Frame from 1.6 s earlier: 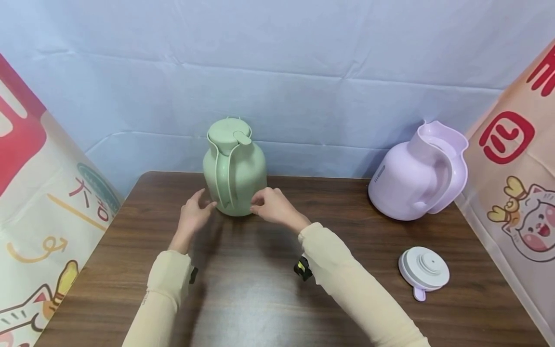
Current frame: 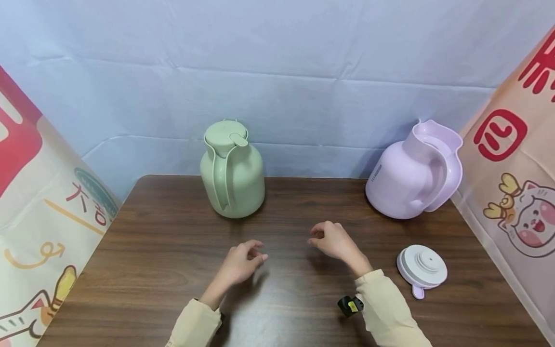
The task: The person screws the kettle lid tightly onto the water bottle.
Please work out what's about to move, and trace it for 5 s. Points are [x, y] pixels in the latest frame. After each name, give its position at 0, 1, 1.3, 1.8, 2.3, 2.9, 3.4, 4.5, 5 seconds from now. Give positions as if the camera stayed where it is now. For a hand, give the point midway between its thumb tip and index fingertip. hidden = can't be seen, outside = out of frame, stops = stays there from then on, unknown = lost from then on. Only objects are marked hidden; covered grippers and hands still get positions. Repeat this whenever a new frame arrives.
left hand: [271, 251] [273, 286] stops
right hand: [316, 237] [359, 232] [372, 230] [392, 229] [409, 224] [431, 219] [441, 212] [441, 204] [438, 204]

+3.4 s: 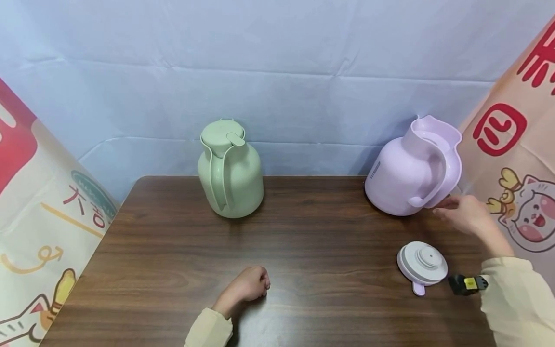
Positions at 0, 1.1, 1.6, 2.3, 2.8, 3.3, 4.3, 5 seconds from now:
purple kettle: [412, 169] [412, 169] [412, 170] [412, 172] [407, 175] [399, 179] [380, 186] [366, 192]
left hand: [272, 285] [278, 282] [281, 279] [282, 272] [285, 264] [282, 257] [283, 242] [293, 238]
right hand: [441, 209] [441, 201] [437, 201] [432, 204] [427, 207] [421, 214] [404, 226] [391, 234]

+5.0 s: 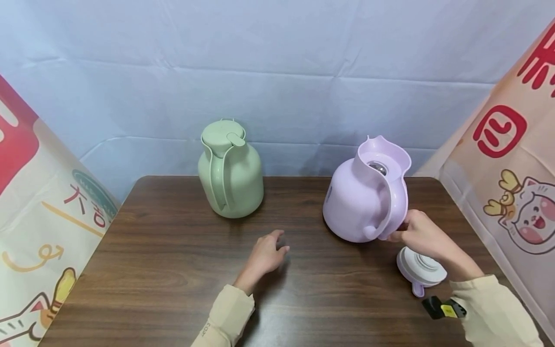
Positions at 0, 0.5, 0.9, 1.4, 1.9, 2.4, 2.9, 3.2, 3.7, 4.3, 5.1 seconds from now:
purple kettle: [366, 193] [353, 199] [342, 205] [330, 210] [318, 215] [310, 217] [307, 216] stops
left hand: [292, 239] [298, 237] [303, 235] [301, 233] [292, 234] [285, 233] [282, 230] [282, 230] [283, 230] [283, 230] [285, 253]
right hand: [391, 235] [378, 244] [366, 252] [356, 263] [347, 271] [334, 273] [323, 271] [320, 271] [322, 271] [322, 270] [319, 267]

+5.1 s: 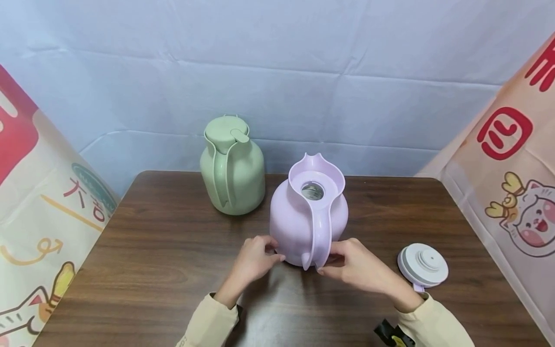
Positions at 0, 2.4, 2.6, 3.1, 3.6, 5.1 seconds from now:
purple and white kettle lid: [423, 266] hidden [421, 266] [419, 263] [416, 254] [408, 214]
left hand: [288, 252] [315, 263] stops

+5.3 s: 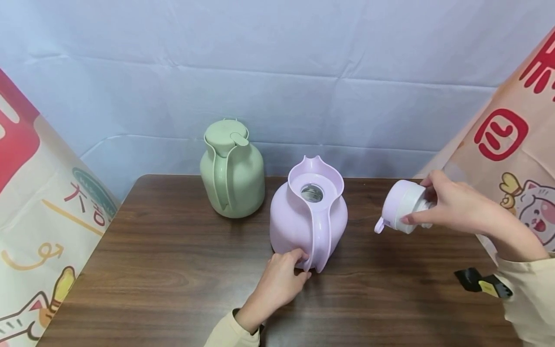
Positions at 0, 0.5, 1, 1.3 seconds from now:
purple and white kettle lid: [405, 207] [398, 187] [389, 170] [377, 160]
right hand: [419, 205] [415, 184] [408, 166] [399, 158]

